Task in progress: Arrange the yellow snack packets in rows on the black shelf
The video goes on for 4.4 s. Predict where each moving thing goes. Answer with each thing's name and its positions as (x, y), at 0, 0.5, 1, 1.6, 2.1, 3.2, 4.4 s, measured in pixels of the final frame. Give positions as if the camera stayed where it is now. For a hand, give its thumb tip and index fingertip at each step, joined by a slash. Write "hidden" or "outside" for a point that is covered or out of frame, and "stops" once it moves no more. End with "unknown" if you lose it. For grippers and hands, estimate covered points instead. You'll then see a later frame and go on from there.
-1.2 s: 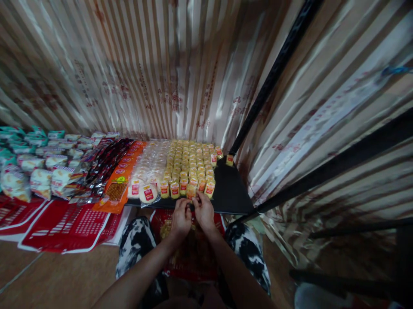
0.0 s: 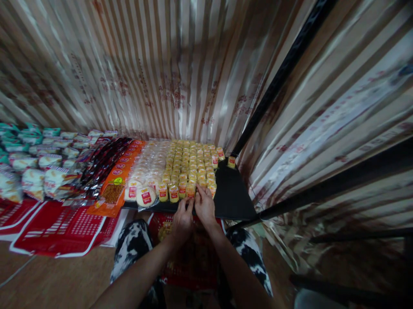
left hand: (188, 210)/(193, 198) (192, 208)/(195, 197) (195, 207)/(194, 196) (196, 206)/(193, 195) (196, 206)/(194, 196) stops
right hand: (199, 193)/(195, 183) (199, 192)/(193, 183) (199, 191)/(194, 183) (202, 203)/(202, 191) (201, 200)/(201, 189) (200, 200)/(200, 189) (212, 178)/(214, 171)

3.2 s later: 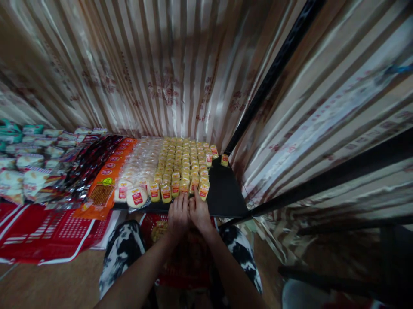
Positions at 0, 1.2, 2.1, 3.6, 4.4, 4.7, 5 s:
yellow snack packet with red label: hidden hidden hidden hidden (193, 209) (194, 200) (193, 192)
left hand: (189, 205)/(187, 195) (187, 207)/(188, 194) (186, 208)/(187, 195) (182, 244)/(184, 236) (190, 218)/(191, 211) (190, 214)/(191, 202) (191, 211)/(192, 199)
right hand: (193, 199)/(193, 187) (206, 176)/(207, 169) (207, 185)/(213, 177) (181, 234)/(181, 231) (196, 214)/(196, 205) (197, 202)/(200, 194) (198, 198)/(198, 195)

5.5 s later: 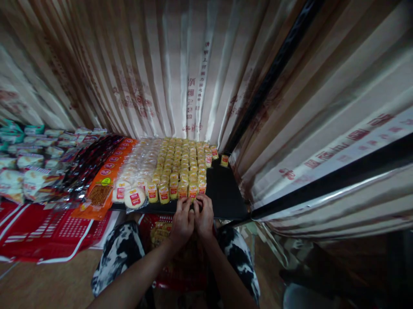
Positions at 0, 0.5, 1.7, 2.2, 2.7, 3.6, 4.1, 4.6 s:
yellow snack packet with red label: hidden hidden hidden (186, 238) (192, 223) (178, 203) (173, 199) (173, 197)

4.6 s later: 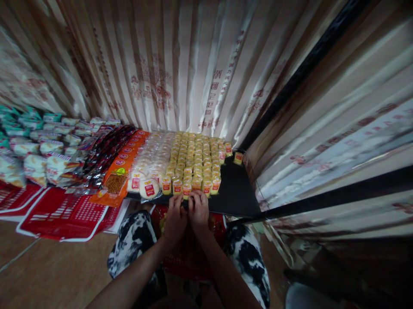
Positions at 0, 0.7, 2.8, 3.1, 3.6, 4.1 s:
yellow snack packet with red label: hidden hidden hidden (194, 225) (203, 218) (199, 215)
right hand: (192, 198)/(188, 195) (190, 202)/(187, 191) (188, 244)/(181, 232) (194, 242)/(191, 229) (204, 225)/(202, 224) (202, 223)/(200, 220)

